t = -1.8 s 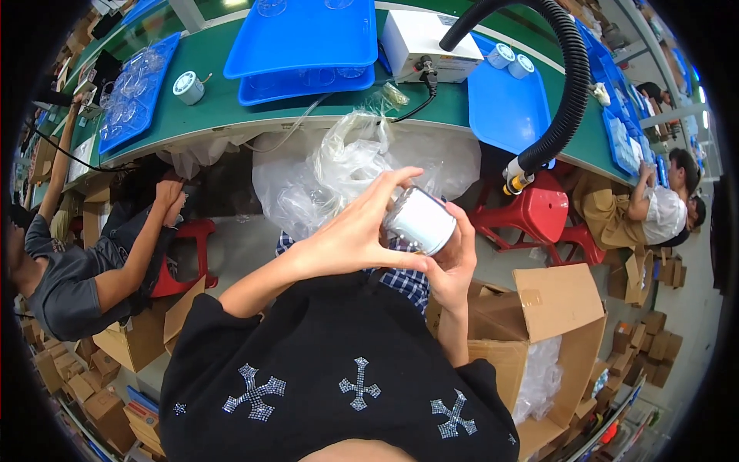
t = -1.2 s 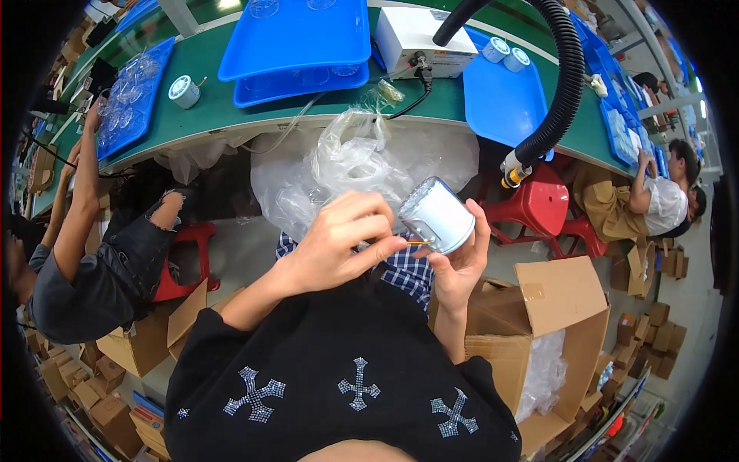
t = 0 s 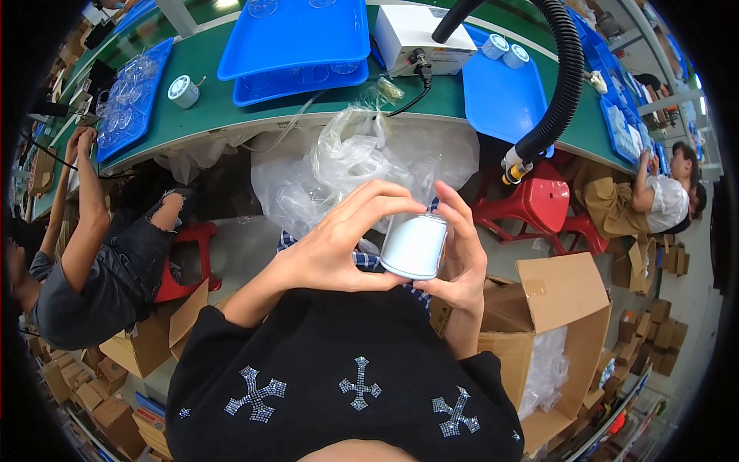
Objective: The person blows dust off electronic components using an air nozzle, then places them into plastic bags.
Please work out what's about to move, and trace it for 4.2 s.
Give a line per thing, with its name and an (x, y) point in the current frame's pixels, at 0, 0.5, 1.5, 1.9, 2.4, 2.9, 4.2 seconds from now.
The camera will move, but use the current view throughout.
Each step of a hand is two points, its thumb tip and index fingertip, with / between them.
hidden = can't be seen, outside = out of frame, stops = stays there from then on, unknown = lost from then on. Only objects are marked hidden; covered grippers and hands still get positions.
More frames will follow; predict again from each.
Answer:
pale blue cylindrical component with clear cover: (415, 246) (405, 234) (194, 81) stops
pale blue cylindrical component: (494, 46) (494, 46) (494, 46) (494, 71) (491, 113) (484, 163) (526, 230)
clear plastic cover: (322, 2) (322, 2) (322, 2) (310, 8) (351, 132) (370, 218) (491, 168)
left hand: (393, 274)/(421, 200) (385, 270)/(391, 194) (261, 6)/(251, 7) outside (334, 130)/(345, 123) (357, 203)/(373, 199) (485, 144)/(505, 173)
right hand: (412, 288)/(445, 202) (403, 270)/(425, 197) (535, 161)/(533, 152) (491, 57)/(497, 42) (494, 122)/(521, 113) (491, 174)/(478, 156) (540, 237)/(526, 221)

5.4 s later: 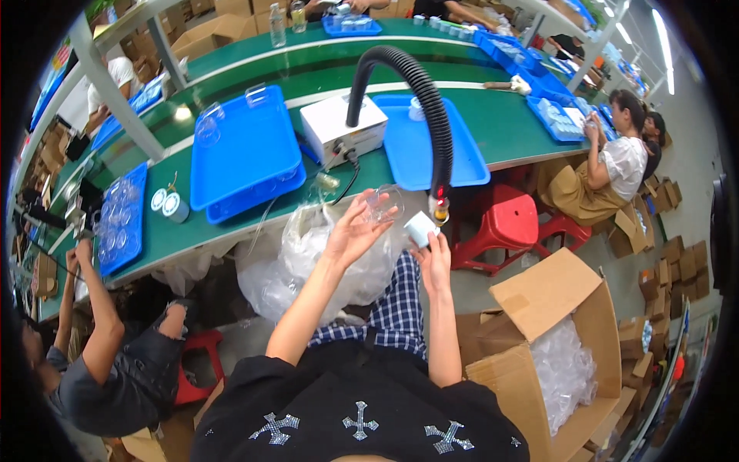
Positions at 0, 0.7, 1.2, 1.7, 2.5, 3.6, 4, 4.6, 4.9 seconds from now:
pale blue cylindrical component: (421, 230) (334, 266) (333, 258) (325, 262) (326, 287) (170, 188) (171, 180) stops
pale blue cylindrical component: (417, 109) (417, 109) (417, 109) (417, 109) (417, 109) (417, 109) (406, 120) (423, 228) (416, 223)
clear plastic cover: (385, 204) (330, 267) (337, 260) (331, 260) (331, 285) (171, 194) (172, 190) (174, 182) (174, 182)
clear plastic cover: (208, 132) (208, 132) (208, 132) (208, 132) (208, 132) (208, 132) (202, 139) (286, 221) (347, 305)
left hand: (360, 204)/(371, 192) (337, 294)/(332, 241) (342, 289)/(331, 238) (338, 291)/(315, 234) (323, 322)/(315, 250) (178, 165)/(172, 148) (201, 151)/(191, 132) (261, 217)/(286, 214) (330, 283)/(347, 289)
right hand: (430, 235)/(429, 228) (354, 288)/(359, 240) (351, 286)/(362, 231) (363, 304)/(354, 263) (346, 318)/(346, 252) (444, 155)/(443, 147) (403, 131)/(400, 112) (412, 242)/(436, 226) (428, 224)/(407, 218)

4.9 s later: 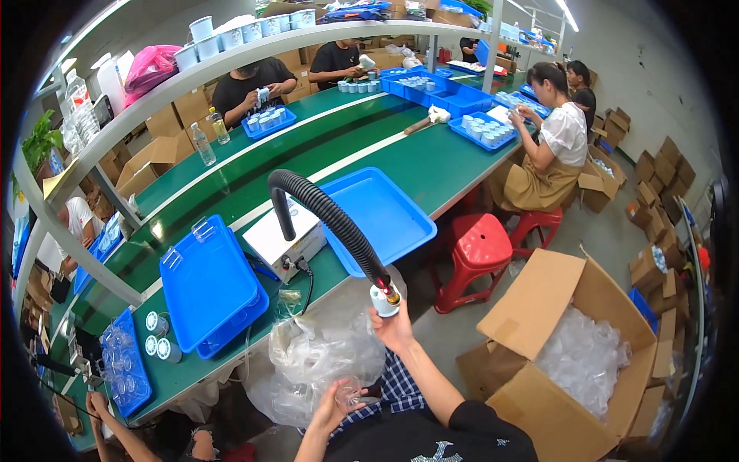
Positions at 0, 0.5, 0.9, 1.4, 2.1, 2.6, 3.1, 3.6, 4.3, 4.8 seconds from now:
pale blue cylindrical component: (385, 300) (387, 310) (430, 310) (448, 318) (391, 313) (338, 361) (309, 384) (299, 374) (315, 394) (320, 402)
clear plastic cover: (349, 395) (325, 371) (393, 292) (397, 280) (347, 316) (309, 363) (311, 382) (302, 369) (324, 385) (328, 394)
left hand: (328, 379)/(346, 379) (310, 360)/(323, 354) (375, 276)/(399, 288) (381, 265)/(414, 278) (332, 310)/(342, 293) (335, 377)/(310, 335) (336, 407)/(302, 349) (334, 395)/(290, 345) (333, 412)/(301, 362) (338, 421)/(310, 373)
right hand: (398, 295)/(376, 297) (398, 286)/(378, 298) (449, 294)/(427, 296) (467, 304)/(444, 305) (388, 316)/(393, 297) (350, 374)/(341, 339) (338, 403)/(330, 350) (332, 391)/(325, 354) (355, 405)/(339, 341) (358, 411)/(336, 355)

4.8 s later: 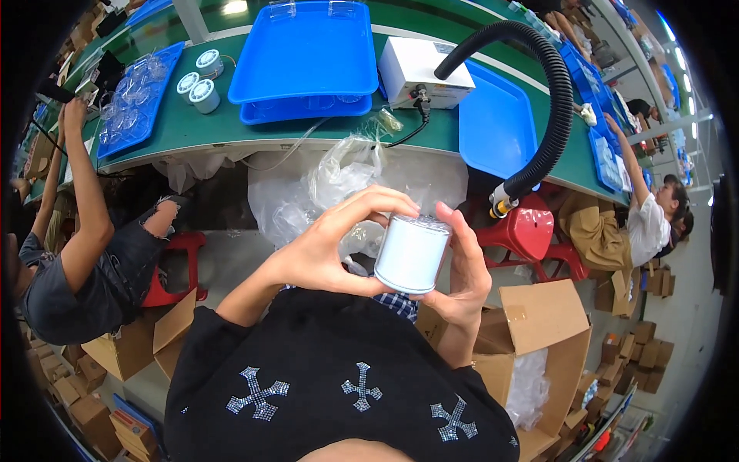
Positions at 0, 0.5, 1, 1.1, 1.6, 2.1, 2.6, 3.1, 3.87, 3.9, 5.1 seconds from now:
pale blue cylindrical component: (411, 254) (379, 223) (227, 210) (241, 207) (211, 100) (188, 84) (188, 84) hidden hidden hidden hidden
clear plastic cover: (412, 249) (379, 220) (223, 207) (237, 206) (212, 103) (188, 86) (188, 86) hidden hidden hidden hidden
blue plastic tray: (497, 121) (497, 121) (491, 93) (502, 64) outside stops
blue plastic tray: outside outside outside outside outside outside outside outside outside outside (496, 123)
left hand: (387, 285)/(418, 212) (359, 247)/(364, 188) (229, 214)/(217, 205) (236, 213)/(227, 207) (204, 106)/(207, 115) (205, 65)/(200, 73) unknown
right hand: (409, 287)/(448, 213) (411, 248)/(422, 209) (511, 141)/(505, 145) (514, 110)/(511, 110) (490, 178)/(491, 172) (414, 265)/(412, 262) (418, 258)/(415, 256) (418, 257)/(416, 255) (512, 137)/(513, 134) (510, 123)/(511, 119) (485, 162)/(500, 147)

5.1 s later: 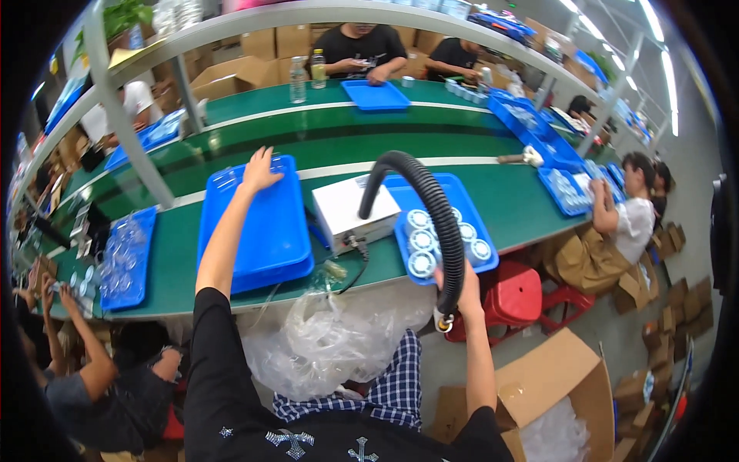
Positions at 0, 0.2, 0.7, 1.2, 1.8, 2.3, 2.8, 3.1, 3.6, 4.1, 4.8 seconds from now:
pale blue cylindrical component: (421, 267) (421, 267) (446, 265) (430, 326) (437, 320) (468, 343) (384, 342) (348, 352) (342, 355) (347, 350) (162, 293)
clear plastic cover: (275, 164) (282, 170) (302, 323) (321, 407) (386, 336) (437, 309) (350, 343) (342, 350) (343, 353) (349, 346) (162, 292)
left hand: (276, 174)/(268, 149) (278, 175)/(273, 158) (287, 311)/(302, 294) (320, 400)/(322, 389) (375, 322)/(392, 330) (423, 298)/(440, 304) (352, 348)/(353, 324) (353, 355)/(355, 332) (343, 343)/(354, 340) (352, 367)/(332, 325) (186, 314)/(151, 291)
right hand: (435, 275)/(445, 255) (415, 271)/(429, 243) (448, 265)/(457, 245) (430, 332)/(444, 322) (456, 309)/(435, 313) (487, 348)/(481, 336) (405, 343)/(407, 330) (366, 344)/(364, 329) (358, 365)/(361, 329) (353, 377)/(362, 349) (343, 336)/(349, 299)

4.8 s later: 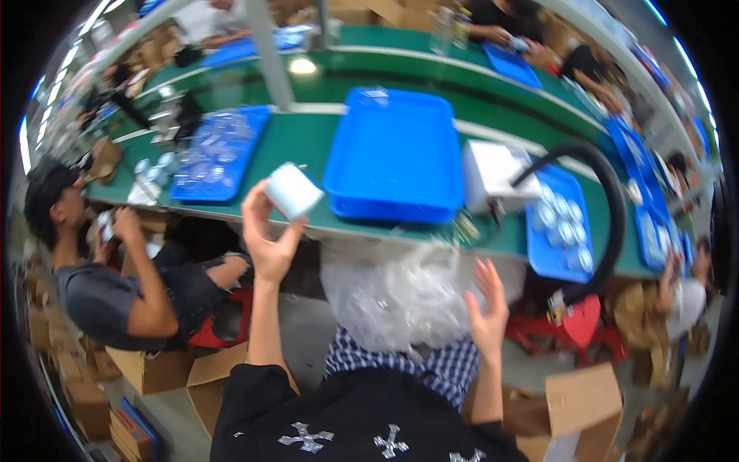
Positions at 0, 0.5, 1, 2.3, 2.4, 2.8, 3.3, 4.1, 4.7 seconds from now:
pale blue cylindrical component: (293, 192) (286, 172) stops
pale blue cylindrical component: (561, 234) (561, 234) (568, 235) (550, 304) (542, 314) (536, 329) (540, 363) (472, 316) (467, 312)
clear plastic cover: (292, 191) (284, 171) (290, 180) stops
clear plastic cover: (373, 98) (373, 98) (373, 98) (419, 285) (415, 282) (502, 301) (540, 302) (439, 295) (460, 307)
left hand: (314, 224)/(277, 186) (287, 184)/(273, 174) (267, 152)/(263, 140) (412, 275)/(420, 258) (408, 269)/(422, 267) (507, 284)/(517, 300) (537, 283)/(548, 306) (449, 287)/(456, 281) (470, 297)/(466, 300)
right hand: (472, 298)/(492, 264) (527, 324)/(528, 317) (563, 249)/(573, 236) (547, 304)/(543, 285) (547, 302)/(548, 291) (552, 326)/(539, 314) (554, 362)/(543, 349) (460, 334)/(490, 313) (467, 331)/(487, 288)

